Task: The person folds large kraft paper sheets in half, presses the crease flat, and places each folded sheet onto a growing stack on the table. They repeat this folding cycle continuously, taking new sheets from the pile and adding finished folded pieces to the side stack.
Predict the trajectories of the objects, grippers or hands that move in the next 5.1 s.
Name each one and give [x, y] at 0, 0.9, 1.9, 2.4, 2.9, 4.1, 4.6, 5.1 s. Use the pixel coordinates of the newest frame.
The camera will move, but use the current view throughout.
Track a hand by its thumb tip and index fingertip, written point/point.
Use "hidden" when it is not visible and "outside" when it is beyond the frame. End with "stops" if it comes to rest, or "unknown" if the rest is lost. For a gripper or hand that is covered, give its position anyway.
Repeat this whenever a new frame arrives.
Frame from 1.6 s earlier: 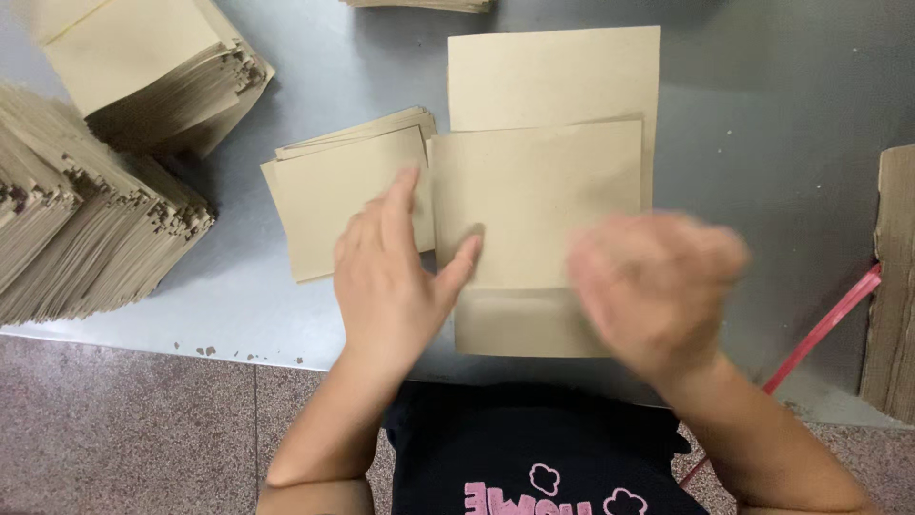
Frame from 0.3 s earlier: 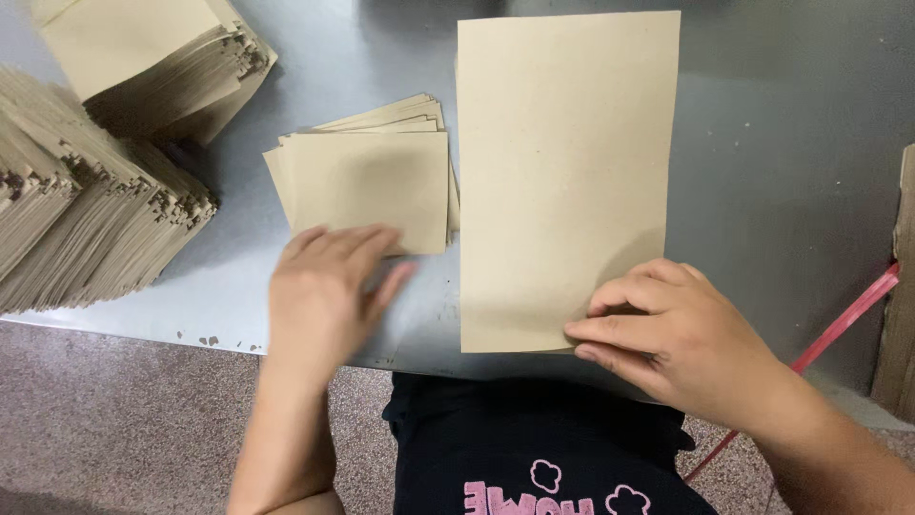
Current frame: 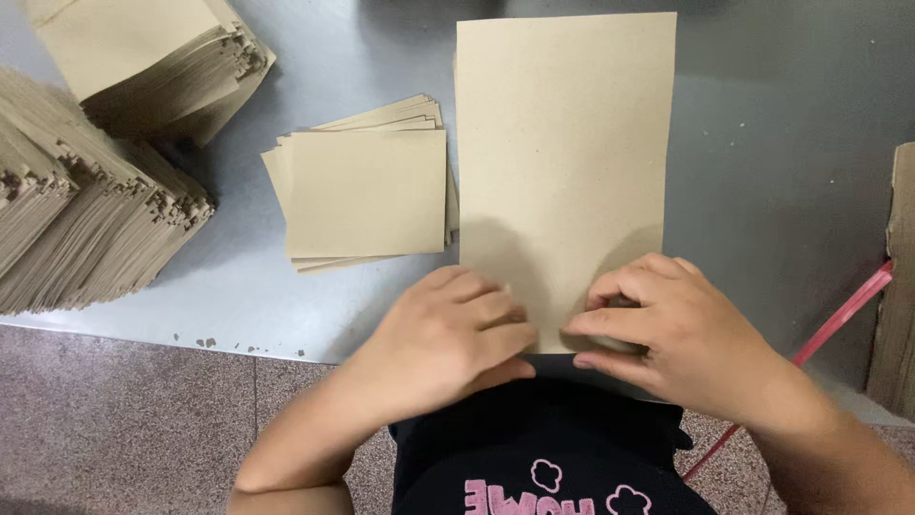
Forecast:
kraft paper sheet: [563, 183] [563, 181] [569, 180] [562, 180] [560, 181] [353, 193] stops
kraft paper sheet: hidden hidden hidden hidden hidden [562, 181] [561, 229] [569, 198]
left hand: [521, 372]/[527, 333] [509, 352]/[526, 326] [486, 225]/[457, 149] [492, 219]/[496, 195] [502, 259]/[463, 188] [499, 373]/[517, 316] [497, 287]/[528, 264] [507, 231]/[429, 124]
right hand: [585, 364]/[575, 331] [592, 357]/[581, 332] [647, 225]/[688, 169] [644, 216]/[659, 178] [575, 320]/[574, 267] [575, 354]/[577, 334] [627, 410]/[604, 289] [640, 257]/[747, 165]

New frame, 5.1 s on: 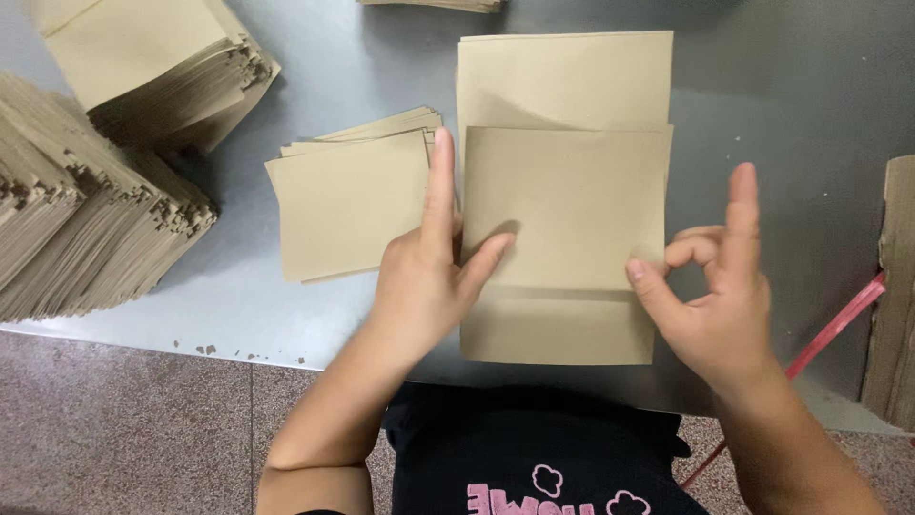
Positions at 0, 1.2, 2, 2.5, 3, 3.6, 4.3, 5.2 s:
kraft paper sheet: [566, 209] [565, 204] [353, 201] stops
kraft paper sheet: hidden hidden [557, 194] [561, 196] [565, 230] [563, 192] [559, 192] [559, 186]
left hand: [505, 240]/[430, 136] [523, 280]/[474, 180] [349, 261]/[357, 255] [514, 378]/[533, 333] [478, 326]/[492, 301] [483, 220]/[477, 173] [503, 265]/[456, 168] [515, 287]/[544, 248]
right hand: [637, 267]/[740, 178] [563, 350]/[569, 275] [580, 378]/[570, 331] [590, 371]/[573, 331] [627, 414]/[621, 385] [643, 250]/[729, 174] [566, 335]/[573, 286] [580, 397]/[578, 355]

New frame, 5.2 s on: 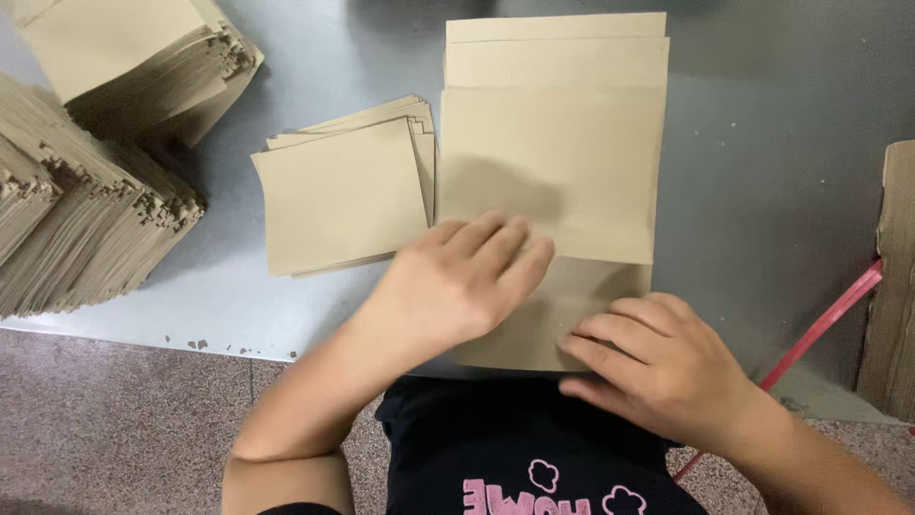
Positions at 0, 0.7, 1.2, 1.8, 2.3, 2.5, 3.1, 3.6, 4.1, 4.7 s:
kraft paper sheet: [550, 175] [348, 191] [348, 191] [348, 191] [348, 191] [348, 191] hidden hidden hidden hidden
kraft paper sheet: [550, 300] [557, 201] [553, 262] [553, 191] [554, 192] [553, 191] [351, 179] stops
kraft paper sheet: hidden hidden hidden [541, 339] [541, 339] [541, 339] [541, 339] [552, 252] [551, 247] [550, 235]
left hand: [507, 278]/[536, 238] [489, 363]/[496, 322] [467, 320]/[496, 286] [485, 236]/[477, 209] [479, 275]/[451, 190] [505, 286]/[529, 245] [353, 268]/[358, 241] [518, 430]/[536, 386] [504, 409]/[517, 382] [473, 315]/[476, 295]
right hand: [574, 387]/[572, 346] [574, 379]/[564, 342] [634, 402]/[616, 321] [613, 233]/[695, 155] [627, 316]/[639, 273] [590, 376]/[593, 324] [580, 412]/[544, 375] [579, 430]/[555, 382] [571, 422]/[556, 378] [621, 389]/[604, 316]

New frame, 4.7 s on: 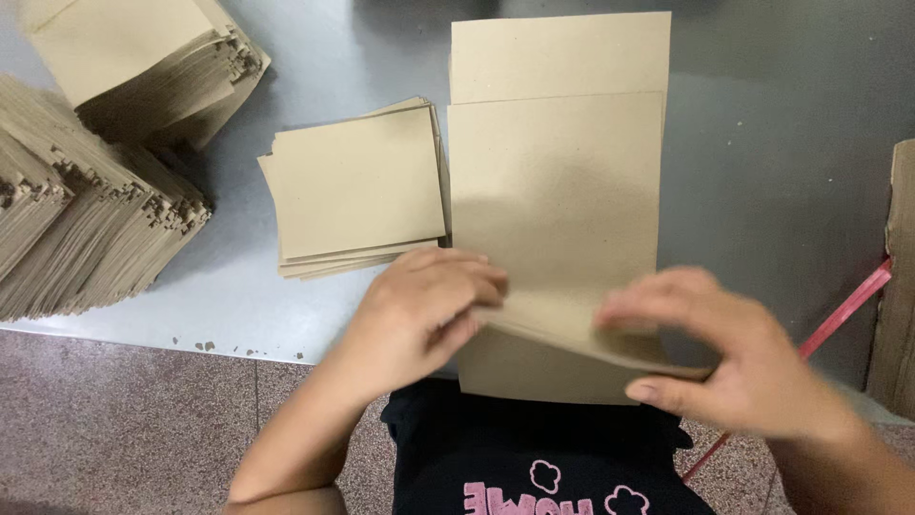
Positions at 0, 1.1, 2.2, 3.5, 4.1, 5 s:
kraft paper sheet: [556, 236] [553, 183] [353, 189] stops
left hand: [479, 316]/[482, 296] [515, 264]/[473, 180] [425, 338]/[460, 307] [505, 401]/[490, 362] [493, 368]/[485, 355] [521, 414]/[482, 373]
right hand: [628, 390]/[610, 317] [534, 308]/[538, 261] [546, 420]/[533, 359] [591, 411]/[556, 360] [592, 404]/[559, 368] [622, 391]/[592, 332]

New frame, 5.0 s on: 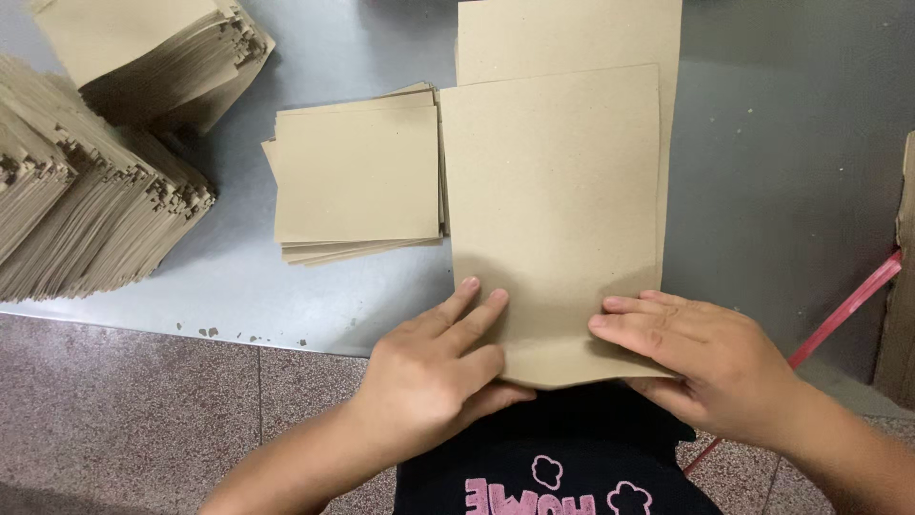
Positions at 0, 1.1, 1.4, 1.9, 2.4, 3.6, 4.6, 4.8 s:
kraft paper sheet: [553, 226] [568, 168] [571, 165] [568, 165] [566, 164] [558, 166] [562, 239] [557, 183]
left hand: [523, 404]/[484, 362] [503, 323]/[516, 290] [500, 344]/[513, 323] [496, 352]/[512, 317] [501, 351]/[515, 306] [494, 332]/[528, 281] [497, 313]/[517, 273] [475, 274]/[482, 237]
right hand: [625, 382]/[596, 323] [619, 322]/[604, 300] [603, 337]/[592, 292] [581, 346]/[577, 289] [585, 343]/[582, 289] [581, 360]/[574, 289] [625, 338]/[611, 282] [641, 249]/[685, 184]

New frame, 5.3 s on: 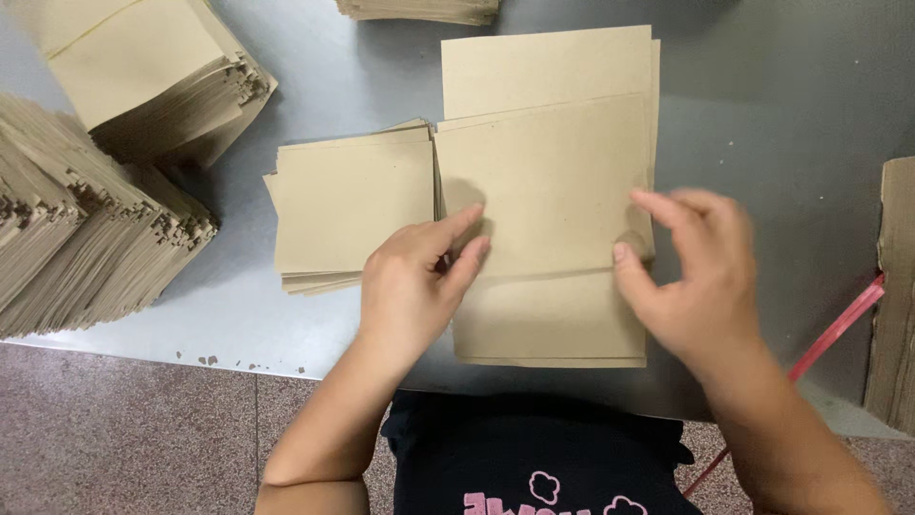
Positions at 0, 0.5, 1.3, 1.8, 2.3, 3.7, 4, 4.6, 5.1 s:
kraft paper sheet: [545, 192] [550, 189] [355, 207] stops
left hand: [489, 244]/[477, 204] [487, 280]/[476, 209] [355, 297]/[359, 256] [484, 365]/[514, 321] [509, 357]/[508, 318] [531, 364]/[508, 346] [510, 357]/[519, 335] [509, 364]/[518, 341] [520, 364]/[509, 343]
right hand: [623, 245]/[638, 193] [632, 307]/[638, 267] [584, 373]/[572, 323] [600, 354]/[567, 317] [600, 362]/[572, 316] [604, 374]/[579, 312] [599, 369]/[573, 318] [605, 374]/[577, 316] [613, 369]/[579, 316]

